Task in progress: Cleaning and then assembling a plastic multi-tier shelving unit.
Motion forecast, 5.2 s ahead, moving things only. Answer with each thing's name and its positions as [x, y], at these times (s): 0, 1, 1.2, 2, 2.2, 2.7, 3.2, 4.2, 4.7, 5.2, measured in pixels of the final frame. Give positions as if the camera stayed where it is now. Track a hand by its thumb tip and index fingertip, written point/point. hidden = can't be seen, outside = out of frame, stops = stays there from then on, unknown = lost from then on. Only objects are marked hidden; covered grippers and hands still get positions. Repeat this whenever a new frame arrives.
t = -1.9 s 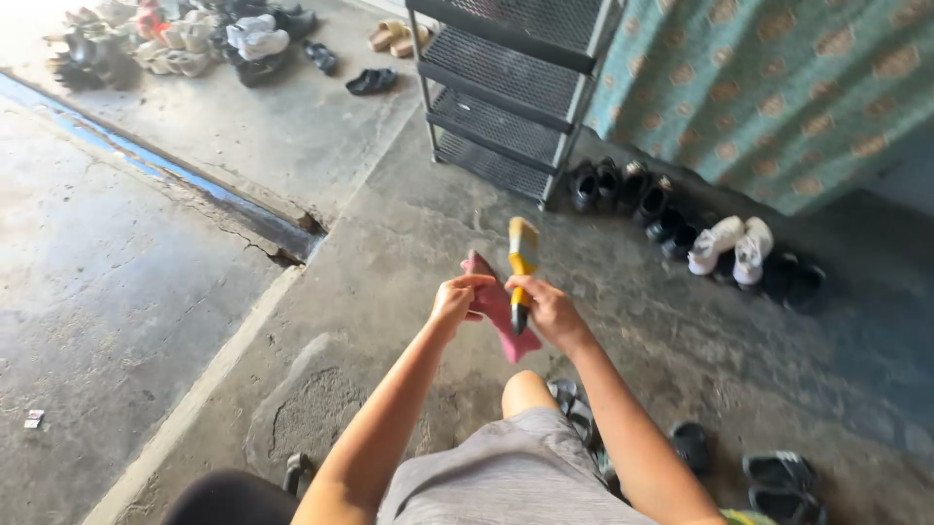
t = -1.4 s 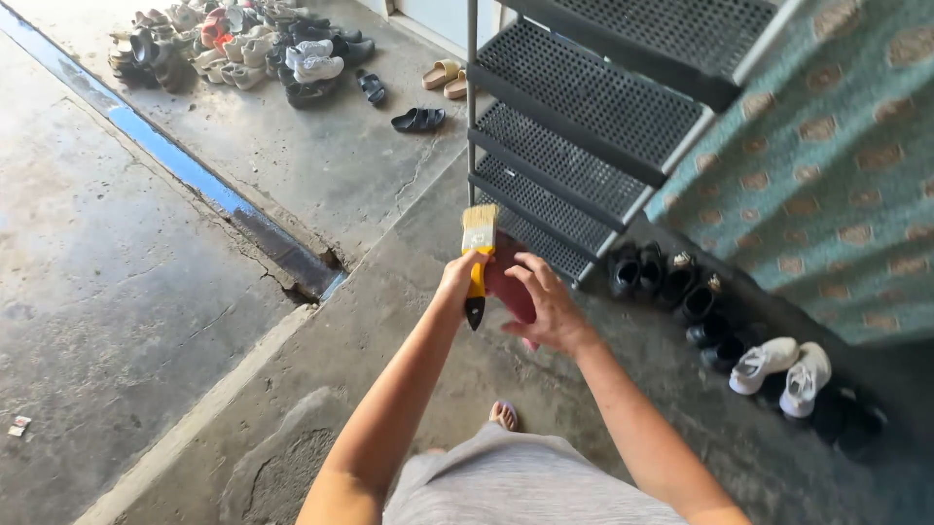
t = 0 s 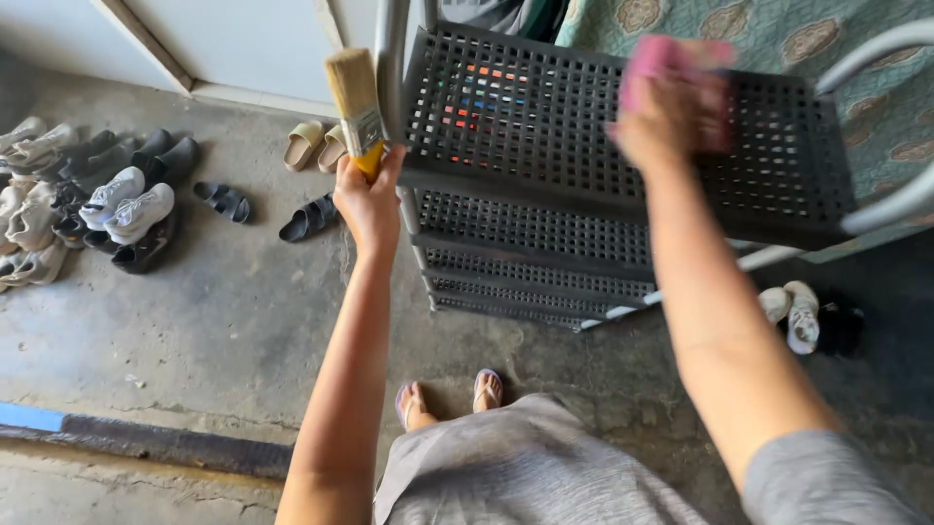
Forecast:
pink cloth: [674, 90] [571, 120] [471, 59] [602, 99] [487, 103] [873, 159] [837, 65] [753, 166] [772, 190] [742, 71]
yellow-handled paintbrush: [363, 139] [390, 120] [396, 132] [384, 133] [389, 139] [576, 119] [578, 143] [589, 117] [576, 102] [552, 90]
left hand: [396, 147]/[384, 158] [424, 141]/[417, 136] [433, 151]/[423, 148] [426, 150]/[410, 126] [429, 152]/[385, 119] [541, 160]/[557, 89] [575, 212]/[553, 122] [583, 175]/[563, 128] [548, 141]/[549, 114] [541, 128]/[528, 105]
right hand: [627, 107]/[656, 64] [541, 136]/[555, 115] [429, 110]/[436, 71] [558, 127]/[558, 106] [451, 137]/[445, 125] [806, 183]/[826, 151] [831, 84]/[818, 69] [734, 180]/[724, 201] [714, 230]/[731, 191] [721, 130]/[726, 83]

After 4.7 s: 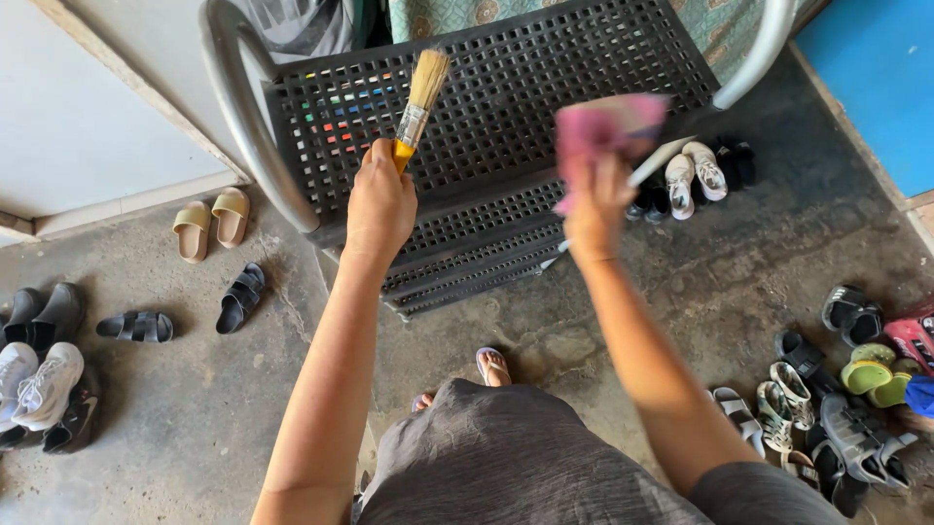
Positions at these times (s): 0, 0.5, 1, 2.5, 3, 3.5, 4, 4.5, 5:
pink cloth: [606, 139] [530, 60] [480, 106] stops
yellow-handled paintbrush: [410, 131] [377, 141] [286, 195] [351, 115] [446, 87] [568, 44] [591, 59] [596, 65] [453, 2]
gray U-shaped handle: [231, 88] [231, 88] [294, 100] [468, 30] [517, 34] [500, 81] stops
gray U-shaped handle: [773, 26] [773, 26] [773, 26] [773, 26] [773, 26] outside outside outside outside
left hand: [403, 175]/[392, 152] [386, 178]/[363, 163] [351, 210]/[320, 180] [388, 113]/[402, 112] [486, 103]/[485, 93] [600, 71]/[598, 56] [622, 73]/[606, 57] [629, 80]/[613, 65] [492, 21]/outside
right hand: [581, 185]/[577, 150] [542, 108]/[525, 70] [276, 79]/[266, 102] [453, 54]/[459, 47] [519, 104]/[541, 86] outside outside outside [620, 33]/outside

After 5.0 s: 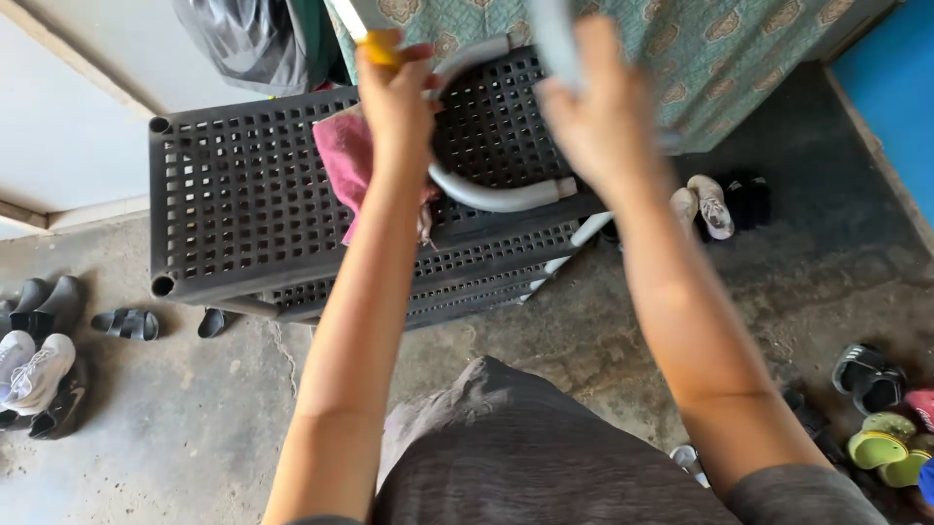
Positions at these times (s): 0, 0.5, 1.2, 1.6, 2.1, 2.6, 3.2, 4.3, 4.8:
yellow-handled paintbrush: [374, 41] [257, 117] [693, 502] outside outside outside outside outside outside
gray U-shaped handle: [445, 175] [352, 97] [755, 513] outside outside outside outside stops
gray U-shaped handle: [558, 44] [381, 99] outside outside outside outside outside stops
left hand: [419, 60]/[396, 35] [336, 126]/[330, 107] [660, 460]/[672, 452] outside outside outside outside outside outside
right hand: [543, 84]/[565, 39] [437, 173]/[436, 163] outside outside outside outside outside outside outside

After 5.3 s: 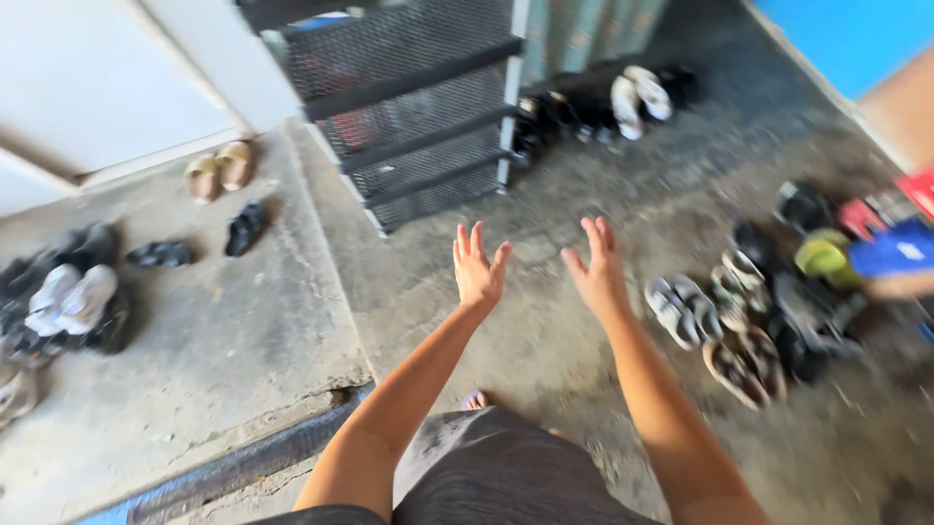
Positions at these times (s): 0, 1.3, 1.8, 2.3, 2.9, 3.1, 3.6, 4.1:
black perforated shelf panel: [582, 103] [582, 103] outside outside outside outside outside outside
left hand: [510, 245]/[477, 222] [187, 12]/[173, 15] outside/[155, 13] outside/[153, 1] outside outside [188, 79]/[187, 56] [249, 67]/[236, 58]
right hand: [566, 252]/[586, 219] outside outside outside outside outside [181, 51]/[116, 20] [195, 64]/[181, 52]

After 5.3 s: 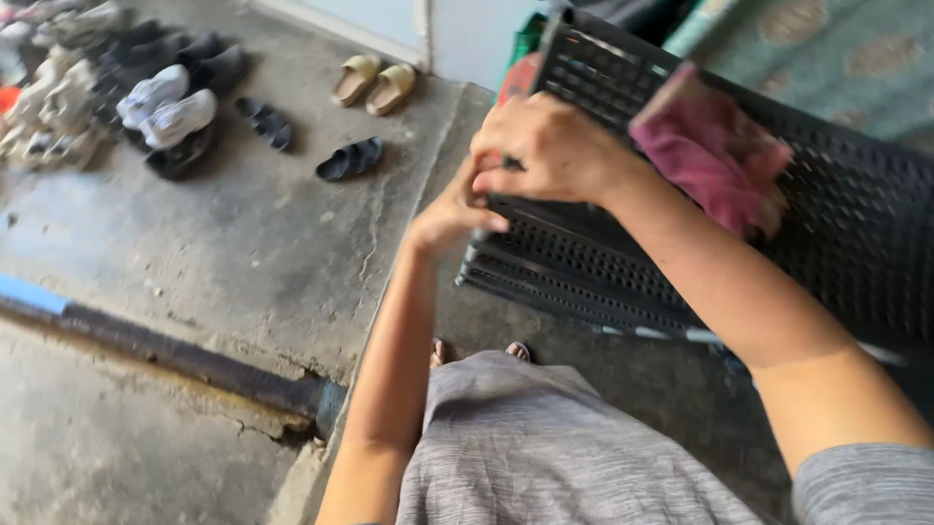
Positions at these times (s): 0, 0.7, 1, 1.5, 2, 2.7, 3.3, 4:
black perforated shelf panel: [744, 182] [737, 174] [648, 174] [629, 187] [617, 223] [683, 181] [664, 185] [698, 182]
left hand: [499, 231]/[500, 145] [873, 212]/[874, 143] [914, 166]/[919, 133] outside/[933, 148] outside/[899, 170] [927, 381]/outside [929, 343]/[931, 345] [906, 357]/[922, 353]
right hand: [485, 195]/[490, 170] outside outside/[933, 179] [925, 143]/[927, 149] [931, 155]/[906, 183] [899, 323]/[875, 301] [891, 324]/[884, 310] [862, 319]/[852, 299]

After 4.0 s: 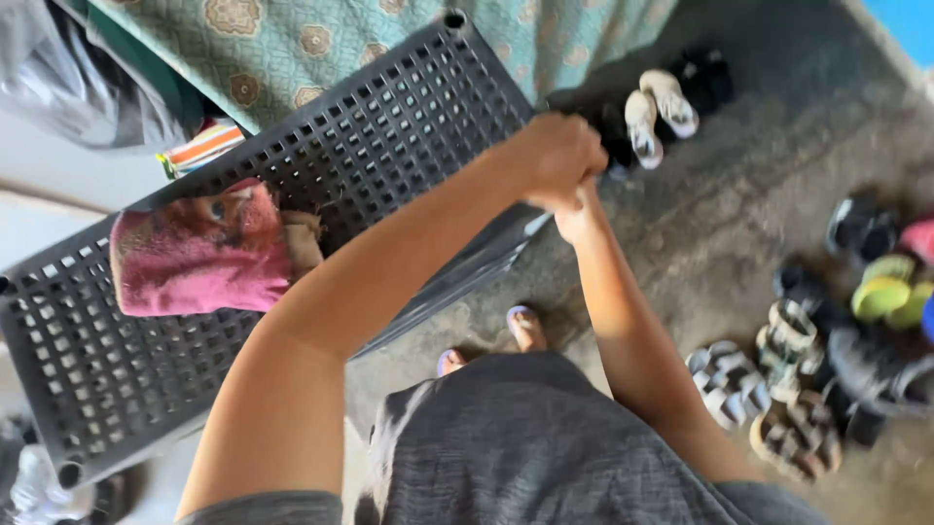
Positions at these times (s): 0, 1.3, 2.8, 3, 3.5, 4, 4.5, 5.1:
pink cloth: [209, 251] [209, 251] [209, 251] [105, 273] stops
black perforated shelf panel: [285, 248] [226, 248] [218, 234] [227, 229] [237, 223] [220, 231] [206, 244] [241, 233]
left hand: [569, 203]/[579, 187] [416, 68]/[395, 54] [267, 193]/[198, 154] [173, 261]/[89, 242] outside outside outside outside
right hand: [559, 169]/[549, 152] [419, 98]/[407, 111] [408, 146]/[401, 142] [409, 152]/[383, 135] [420, 157]/[390, 135] [415, 157]/[391, 133] [418, 168]/[397, 139] [428, 174]/[409, 148]

